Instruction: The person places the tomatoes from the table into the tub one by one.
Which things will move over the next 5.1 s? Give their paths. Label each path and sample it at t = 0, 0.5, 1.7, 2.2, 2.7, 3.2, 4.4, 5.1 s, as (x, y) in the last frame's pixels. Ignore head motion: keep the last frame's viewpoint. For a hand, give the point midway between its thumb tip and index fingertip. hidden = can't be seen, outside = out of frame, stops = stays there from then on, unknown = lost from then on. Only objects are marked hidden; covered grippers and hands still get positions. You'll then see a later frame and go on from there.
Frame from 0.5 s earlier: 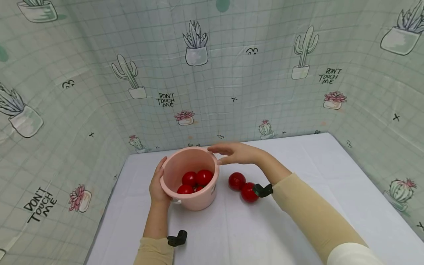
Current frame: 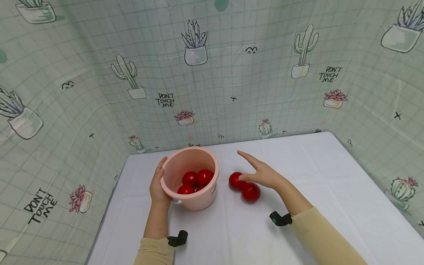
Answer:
red tomato: (250, 192) (250, 192) (258, 180) (251, 163) (239, 147) (225, 137) (189, 154) (180, 177)
right hand: (239, 164) (247, 176) (250, 173) (246, 163) (234, 148) (220, 139) (185, 159) (180, 167)

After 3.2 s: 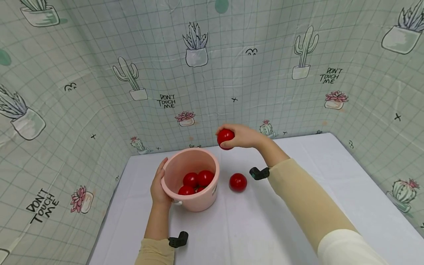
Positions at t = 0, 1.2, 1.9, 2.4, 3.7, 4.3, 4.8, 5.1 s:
red tomato: (226, 138) (190, 155) (180, 178) stops
right hand: (221, 140) (186, 160) (180, 168) (197, 154) (235, 172) (236, 178) stops

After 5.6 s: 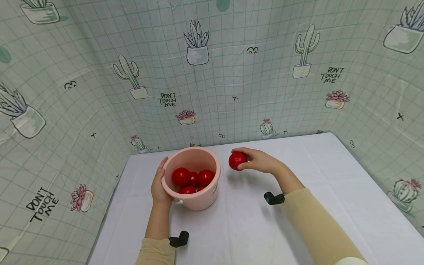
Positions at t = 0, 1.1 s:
red tomato: (238, 160) (218, 138)
right hand: (235, 159) (217, 137)

